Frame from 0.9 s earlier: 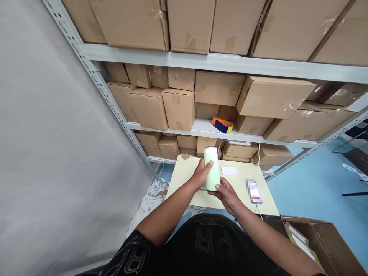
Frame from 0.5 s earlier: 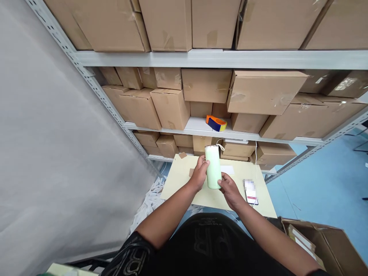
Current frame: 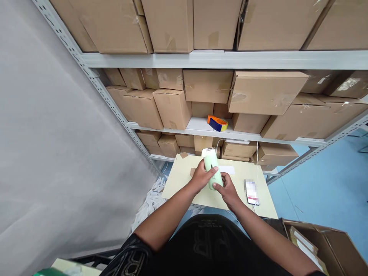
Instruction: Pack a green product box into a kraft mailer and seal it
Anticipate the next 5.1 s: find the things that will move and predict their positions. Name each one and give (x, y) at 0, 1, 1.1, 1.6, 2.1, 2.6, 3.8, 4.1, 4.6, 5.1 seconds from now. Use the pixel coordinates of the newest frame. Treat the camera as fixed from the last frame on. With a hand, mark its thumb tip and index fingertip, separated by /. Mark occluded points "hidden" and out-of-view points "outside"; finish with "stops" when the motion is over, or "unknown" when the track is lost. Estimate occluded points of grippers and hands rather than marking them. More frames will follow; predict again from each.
pale green tumbler: (212, 169) (210, 175) (211, 175) (220, 178) (205, 163) (201, 172) hidden hidden hidden hidden
small green product box: (193, 173) (193, 173) (193, 173) (193, 173) (197, 176) (196, 179) (200, 181) (199, 181) (197, 179) (190, 169)
left hand: (217, 167)/(212, 163) (214, 173)/(211, 167) (214, 174)/(211, 167) (219, 184)/(220, 170) (195, 171)/(194, 174) (196, 174)/(195, 176) (198, 185)/(198, 174) (199, 188)/(198, 174) (194, 190)/(194, 176) unknown
right hand: (214, 183)/(217, 176) (212, 187)/(214, 180) (218, 184)/(218, 179) (217, 175)/(222, 165) (205, 162)/(211, 155) (198, 177)/(204, 163) (204, 183)/(204, 180) (204, 183)/(205, 178) (198, 186)/(199, 181) unknown

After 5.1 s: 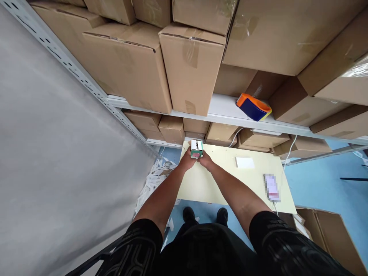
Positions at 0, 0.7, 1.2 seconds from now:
small green product box: (207, 166) (195, 150) (195, 150)
orange and blue tape dispenser: (254, 107) (249, 106) (254, 168)

